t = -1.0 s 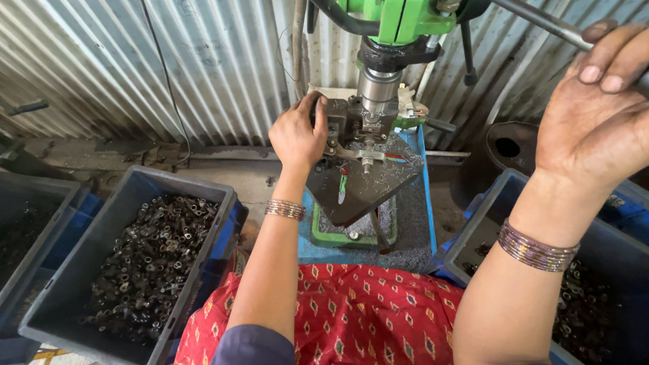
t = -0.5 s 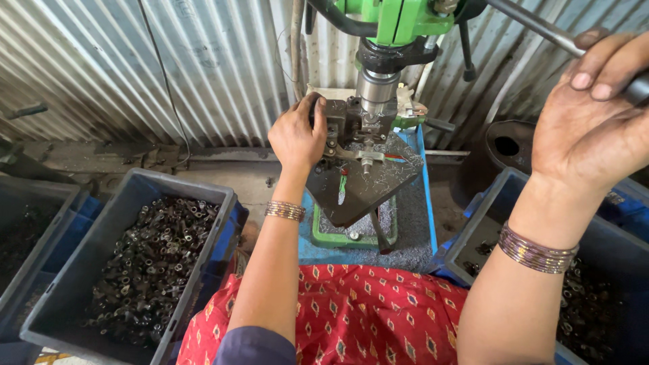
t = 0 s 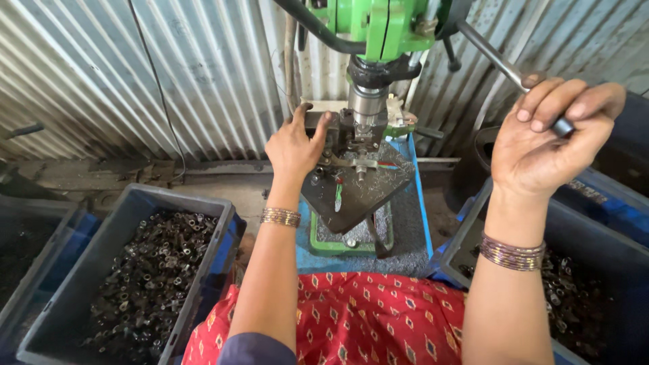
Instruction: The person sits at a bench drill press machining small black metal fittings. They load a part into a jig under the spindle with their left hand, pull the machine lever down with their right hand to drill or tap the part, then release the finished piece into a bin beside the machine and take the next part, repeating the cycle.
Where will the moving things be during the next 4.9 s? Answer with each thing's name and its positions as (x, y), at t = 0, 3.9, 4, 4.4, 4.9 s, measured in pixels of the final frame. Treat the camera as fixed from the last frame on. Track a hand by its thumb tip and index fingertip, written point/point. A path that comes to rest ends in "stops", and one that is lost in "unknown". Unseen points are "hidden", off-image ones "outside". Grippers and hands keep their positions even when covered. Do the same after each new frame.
metal toggle clamp: (350, 163) (350, 163) (350, 163) (315, 169) (348, 162)
left hand: (327, 115)/(304, 103) (358, 155)/(352, 151) (358, 150)/(356, 150) (376, 166)/(362, 150) (321, 108)/(302, 89)

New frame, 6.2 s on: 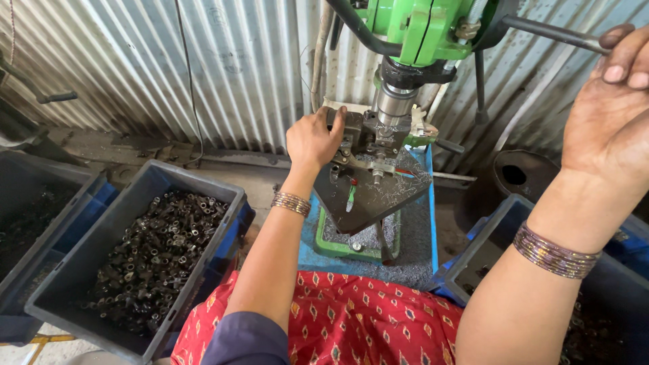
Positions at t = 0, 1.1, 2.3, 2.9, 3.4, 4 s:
drill press feed lever: (566, 35) (560, 41) (558, 49) (553, 52) (553, 56) (553, 64)
right hand: (632, 68)/(612, 89) (626, 77)/(608, 92) (627, 87)/(610, 96) (623, 97)/(608, 103) (623, 102)/(609, 106) (630, 110)/(617, 109)

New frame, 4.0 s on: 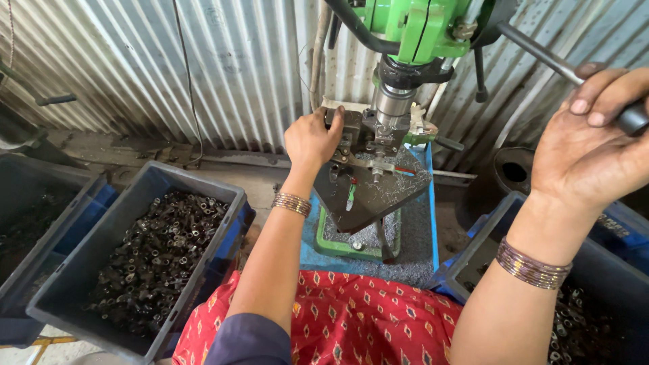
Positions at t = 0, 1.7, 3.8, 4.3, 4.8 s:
drill press feed lever: (553, 61) outside hidden hidden outside
small black metal fitting: hidden (374, 140) (410, 160) hidden hidden
small black metal fitting: (335, 173) (335, 173) (335, 173) (375, 174) (377, 157)
left hand: (340, 109)/(324, 113) (401, 195)/(367, 164) (403, 178)/(405, 165) (388, 161)/(390, 160) (393, 146)/(395, 148)
right hand: (630, 106)/(617, 105) outside unknown

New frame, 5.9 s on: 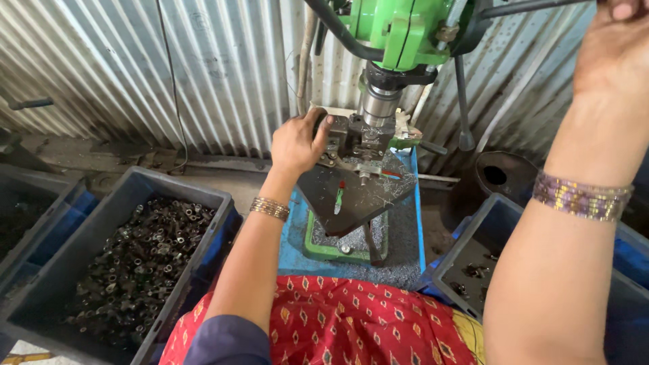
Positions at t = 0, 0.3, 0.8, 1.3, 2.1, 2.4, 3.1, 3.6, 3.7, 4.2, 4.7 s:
drill press feed lever: (542, 4) (543, 31) (539, 36) (538, 39) (535, 43) (534, 44) (533, 47) (533, 50) stops
right hand: outside/(647, 11) (635, 36)/(611, 66) (619, 50)/(594, 80) (612, 58)/(589, 86) (608, 65)/(584, 92) (608, 68)/(584, 95) (606, 79)/(582, 102) (603, 82)/(580, 105) (603, 82)/(579, 105) (603, 87)/(581, 109) (605, 91)/(583, 111)

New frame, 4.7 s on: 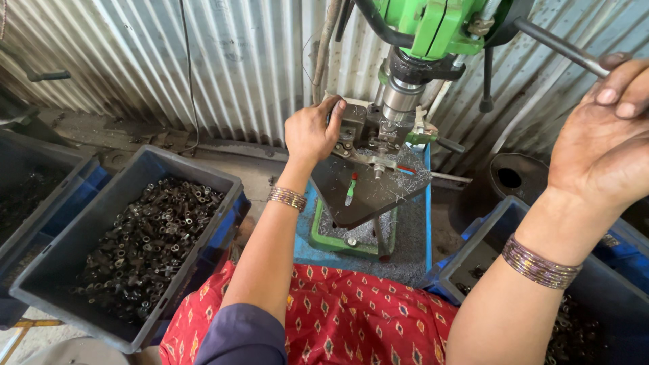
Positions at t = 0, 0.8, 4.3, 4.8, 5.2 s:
left hand: (343, 103)/(338, 99) (343, 103)/(339, 100) (253, 233)/(250, 211) (193, 219)/(156, 188) (196, 216)/(161, 189)

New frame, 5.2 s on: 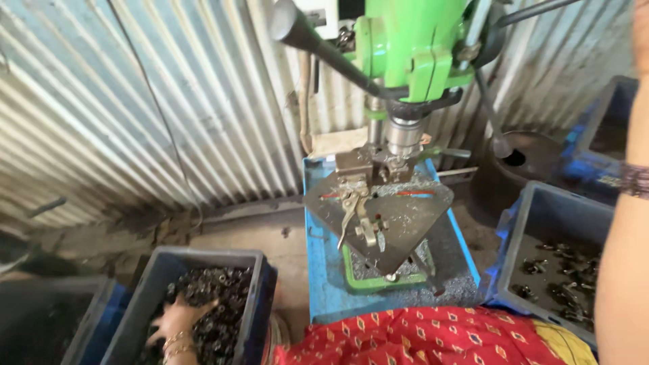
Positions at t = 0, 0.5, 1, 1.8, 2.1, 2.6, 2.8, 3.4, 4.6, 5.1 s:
drill press feed lever: hidden outside (580, 2) (570, 7) (571, 5) (572, 6) (571, 6) (567, 8) (539, 0) outside
handful of black metal fittings: hidden hidden hidden hidden hidden hidden hidden (196, 305) (338, 292) (417, 227)
left hand: (224, 299)/(182, 283) (224, 305)/(173, 282) (226, 302)/(187, 278) (221, 309)/(202, 287) (221, 313)/(206, 289) (225, 299)/(188, 275) (227, 307)/(201, 279) (216, 298)/(178, 282) (353, 311)/(341, 277) (407, 198)/(414, 205)

